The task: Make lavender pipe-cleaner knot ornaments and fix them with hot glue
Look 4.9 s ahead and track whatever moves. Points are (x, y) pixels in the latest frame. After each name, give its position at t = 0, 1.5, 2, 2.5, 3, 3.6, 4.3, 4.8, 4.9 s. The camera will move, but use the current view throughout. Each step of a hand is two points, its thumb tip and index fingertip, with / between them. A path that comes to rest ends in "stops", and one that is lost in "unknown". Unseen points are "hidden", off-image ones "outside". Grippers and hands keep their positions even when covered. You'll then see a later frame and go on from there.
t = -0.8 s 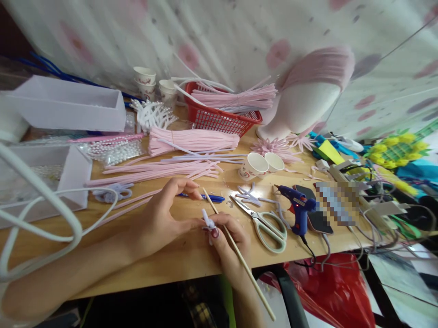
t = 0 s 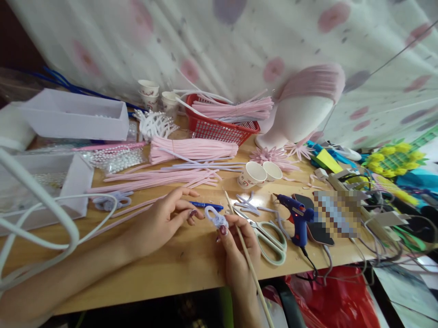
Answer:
lavender pipe-cleaner knot: (216, 219) (198, 199) (206, 205) (205, 205) (198, 202) (194, 206) (193, 206) (193, 201) (194, 201)
thin wooden stick: (249, 259) (271, 249) (248, 241) (244, 240) (238, 222) (244, 225) (238, 220) (233, 226) (233, 226)
left hand: (197, 209)/(198, 201) (191, 205)/(194, 188) (197, 204)/(198, 192) (199, 197)/(199, 202) (183, 205)/(188, 200) (182, 206)/(188, 205) (182, 209)/(185, 213) (185, 205)/(181, 205) (186, 206)/(183, 206)
right hand: (222, 226)/(224, 221) (243, 205)/(255, 219) (216, 207)/(226, 213) (212, 210)/(221, 220) (198, 202)/(219, 209) (199, 198)/(214, 208) (195, 192)/(210, 206) (195, 203)/(212, 210) (196, 204)/(212, 211)

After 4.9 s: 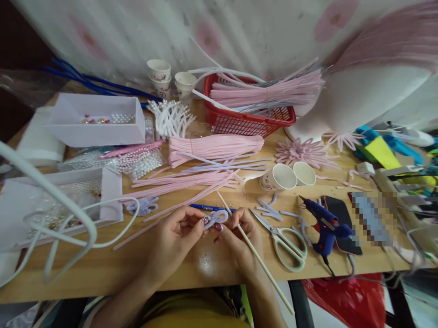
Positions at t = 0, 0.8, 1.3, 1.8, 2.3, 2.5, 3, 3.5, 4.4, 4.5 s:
lavender pipe-cleaner knot: (216, 218) (217, 221) (219, 224) (222, 220) (218, 224) (217, 226) (218, 231) (217, 228) (223, 226) (225, 224)
thin wooden stick: (255, 251) (254, 257) (259, 256) (260, 257) (259, 259) (259, 260) (268, 262) (264, 260) (267, 264) (271, 266)
left hand: (208, 223)/(205, 222) (205, 225)/(204, 233) (205, 228)/(205, 239) (212, 224)/(216, 213) (215, 226)/(221, 223) (213, 230)/(222, 227) (215, 233)/(224, 234) (216, 229)/(225, 230) (208, 231)/(214, 215) (209, 231)/(213, 213)
right hand: (218, 223)/(234, 227) (218, 227)/(237, 234) (218, 233)/(238, 234) (223, 227)/(240, 233) (228, 221)/(244, 230) (226, 220)/(245, 231) (225, 226)/(248, 235) (226, 223)/(246, 234) (225, 236)/(243, 237) (226, 235)/(245, 236)

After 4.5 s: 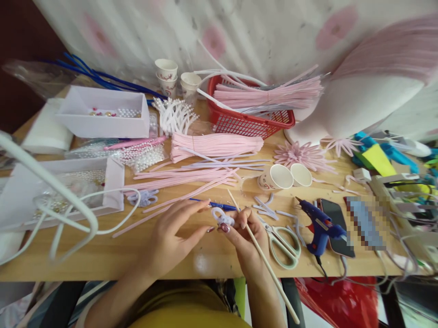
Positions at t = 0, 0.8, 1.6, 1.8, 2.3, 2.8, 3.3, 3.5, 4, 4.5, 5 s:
lavender pipe-cleaner knot: (222, 217) (205, 220) (207, 222) (207, 220) (201, 218) (204, 227) (204, 226) (202, 228) (198, 226) (203, 216) (171, 212)
thin wooden stick: (264, 256) (251, 248) (248, 251) (244, 250) (242, 251) (241, 236) (242, 237) (244, 239) (245, 238) (248, 248) (280, 247)
left hand: (206, 223)/(211, 205) (197, 210)/(197, 220) (199, 213)/(198, 219) (199, 213)/(204, 218) (201, 212)/(200, 213) (209, 228)/(205, 226) (207, 225)/(202, 224) (205, 227)/(200, 224) (203, 227)/(198, 213) (197, 215)/(199, 209) (146, 191)/(167, 207)
right hand: (223, 226)/(241, 229) (209, 226)/(227, 224) (202, 228)/(226, 226) (202, 230)/(225, 226) (214, 215)/(228, 224) (217, 223)/(226, 229) (217, 220)/(227, 227) (216, 222)/(228, 228) (214, 221)/(228, 227) (215, 216)/(230, 223) (260, 224)/(254, 223)

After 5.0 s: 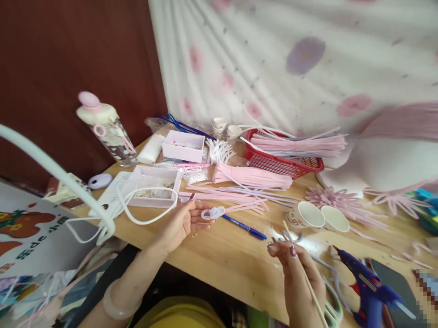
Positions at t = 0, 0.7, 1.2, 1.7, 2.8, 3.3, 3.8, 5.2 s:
lavender pipe-cleaner knot: (214, 213) (201, 208) (204, 205) stops
thin wooden stick: (306, 278) (279, 266) (289, 273) (284, 276) (313, 271) (326, 280) (322, 249) (350, 202)
left hand: (200, 194)/(209, 210) (197, 207)/(196, 205) (239, 232)/(243, 225) (258, 240)/(258, 250) (251, 224)/(252, 219) (280, 226)/(281, 219) (300, 211)/(277, 214) (258, 134)/(250, 151)
right hand: (285, 248)/(280, 249) (257, 241)/(264, 249) (266, 242)/(270, 250) (258, 248)/(270, 258) (315, 251)/(284, 254) (287, 226)/(276, 242) (286, 212)/(273, 233) (301, 169)/(281, 172)

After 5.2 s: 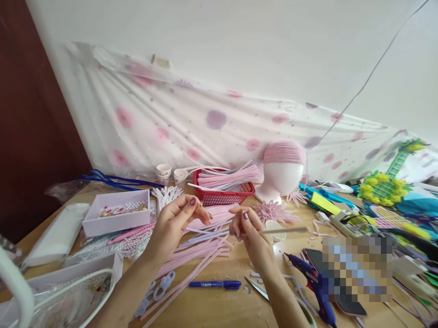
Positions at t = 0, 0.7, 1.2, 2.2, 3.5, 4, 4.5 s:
thin wooden stick: (277, 231) (198, 206) (193, 220) (237, 187) hidden hidden (269, 248)
long lavender pipe cleaner: hidden hidden hidden (268, 175) hidden hidden (281, 213)
left hand: (202, 197)/(199, 211) (181, 196)/(188, 192) (184, 195)/(191, 195) (191, 200)/(199, 201) (219, 198)/(212, 209) (211, 197)/(203, 207) (218, 201)/(207, 217)
right hand: (242, 213)/(229, 216) (199, 218)/(201, 221) (197, 234)/(199, 226) (260, 175)/(257, 183) unknown

